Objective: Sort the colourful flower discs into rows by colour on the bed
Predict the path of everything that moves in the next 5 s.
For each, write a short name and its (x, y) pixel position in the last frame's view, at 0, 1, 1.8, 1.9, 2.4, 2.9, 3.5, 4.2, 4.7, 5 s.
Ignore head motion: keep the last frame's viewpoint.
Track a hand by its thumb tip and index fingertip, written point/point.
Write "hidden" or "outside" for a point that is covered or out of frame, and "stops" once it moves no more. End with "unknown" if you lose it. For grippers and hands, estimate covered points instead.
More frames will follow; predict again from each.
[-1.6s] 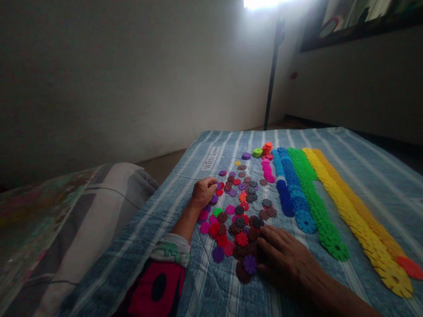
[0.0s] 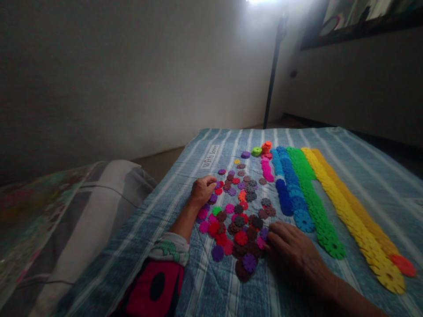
purple flower disc: hidden hidden (212, 199) (212, 199) (211, 200) (213, 194) (210, 187) (217, 168) stops
left hand: (215, 184)/(218, 182) (215, 184)/(218, 183) (215, 186)/(219, 183) (213, 186)/(217, 185) (214, 196)/(217, 196) (211, 202)/(215, 200) (212, 194)/(215, 193) (220, 173)/(220, 171) unknown
right hand: (268, 243)/(266, 246) (270, 243)/(269, 251) (269, 244)/(267, 248) (269, 243)/(267, 249) (270, 243)/(267, 250) (268, 244)/(266, 250) (271, 241)/(264, 243) (267, 242)/(261, 239) stops

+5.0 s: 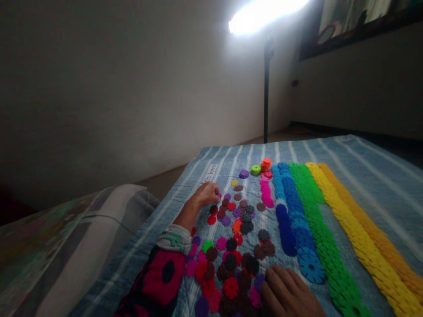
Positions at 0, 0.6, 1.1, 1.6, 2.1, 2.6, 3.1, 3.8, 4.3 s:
stack of purple flower discs: (244, 174) (244, 174) (244, 174) (244, 174) (246, 172) hidden hidden hidden (257, 178)
left hand: (218, 200)/(220, 197) (221, 195)/(221, 192) (245, 172)/(244, 169) (245, 175)/(245, 172) (247, 178)/(245, 173) (252, 177)/(246, 174) (247, 180)/(245, 177) (255, 179)/(251, 176) (258, 180)/(252, 174)

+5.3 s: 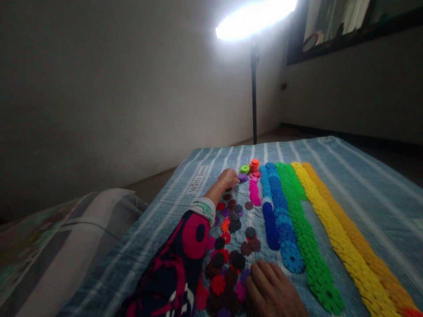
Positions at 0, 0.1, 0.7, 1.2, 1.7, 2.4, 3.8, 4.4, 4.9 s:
left hand: (237, 182)/(237, 184) (239, 181)/(239, 183) (217, 197)/(219, 196) (218, 200)/(219, 198) (226, 210)/(228, 210) (222, 210)/(223, 212) (225, 219)/(229, 218) (213, 220)/(214, 219) (209, 231)/(211, 229)
right hand: (248, 286)/(244, 279) (250, 286)/(245, 279) (252, 290)/(245, 281) (250, 289)/(246, 284) (249, 289)/(246, 286) (248, 288)/(247, 288) (253, 288)/(246, 289) (252, 288)/(247, 292) (254, 289)/(248, 293)

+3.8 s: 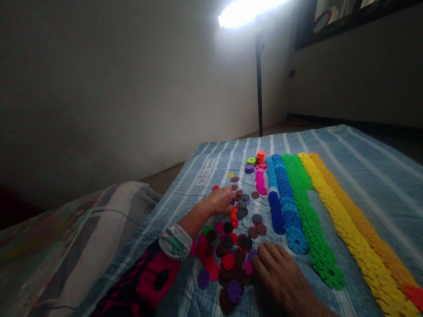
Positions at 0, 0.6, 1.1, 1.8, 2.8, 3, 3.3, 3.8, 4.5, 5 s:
purple flower disc: hidden (222, 203) (219, 211) (220, 211) hidden hidden hidden hidden hidden hidden
left hand: (232, 206)/(236, 205) (221, 207)/(222, 206) (217, 216)/(219, 215) (219, 215)/(220, 212) (250, 168)/(249, 167) (251, 167)/(250, 167) (247, 167)/(247, 163) (225, 198)/(226, 201) (215, 200)/(215, 201) (220, 209)/(216, 209)
right hand: (259, 263)/(252, 264) (258, 265)/(253, 267) (259, 264)/(254, 268) (256, 263)/(253, 266) (255, 260)/(250, 256) (254, 259)/(250, 256) (255, 261)/(250, 257) (256, 263)/(252, 265) (260, 265)/(253, 268) (257, 264)/(254, 268)

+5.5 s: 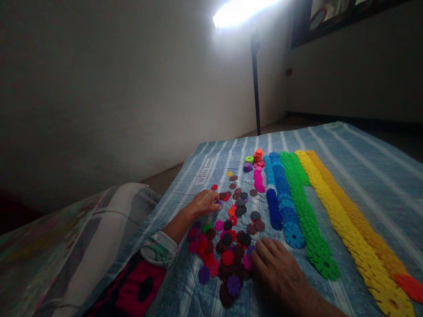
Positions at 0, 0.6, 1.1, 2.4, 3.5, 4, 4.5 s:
purple flower disc: (219, 203) (239, 204) (241, 200) (243, 198) (247, 196) hidden hidden
left hand: (218, 207)/(216, 207) (238, 209)/(242, 206) (239, 204)/(243, 203) (236, 202)/(241, 198) (243, 199)/(245, 198) (242, 199)/(244, 198) (246, 164)/(246, 164)
right hand: (256, 259)/(252, 264) (254, 260)/(252, 263) (253, 259)/(251, 261) (253, 259)/(252, 263) (248, 255)/(251, 257) (248, 254)/(250, 255) (251, 254)/(249, 253)

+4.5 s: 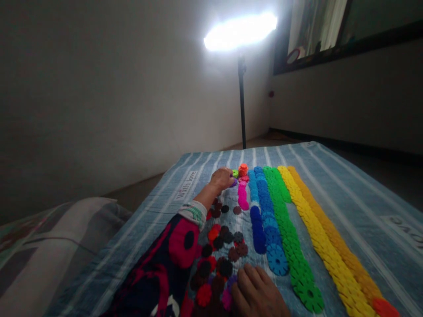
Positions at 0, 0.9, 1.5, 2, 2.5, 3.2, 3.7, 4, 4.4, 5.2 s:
pile of mixed-colour flower discs: (217, 262) (217, 262) (217, 262) (217, 262) (210, 284) (211, 281) (203, 271) (209, 265) (215, 245) (214, 245)
left hand: (232, 180)/(232, 179) (233, 180)/(234, 179) (221, 198)/(222, 200) (224, 272)/(227, 274) (235, 295)/(237, 285) (218, 244)/(222, 240) (199, 227)/(200, 231) (195, 225)/(197, 230) (195, 225)/(199, 227) (193, 224)/(198, 225)
right hand: (234, 290)/(232, 288) (234, 287)/(231, 288) (237, 297)/(235, 301) (247, 293)/(239, 295) (255, 294)/(241, 294) outside (212, 302)/(212, 273) outside (190, 281)/(193, 271) (204, 280)/(205, 268)

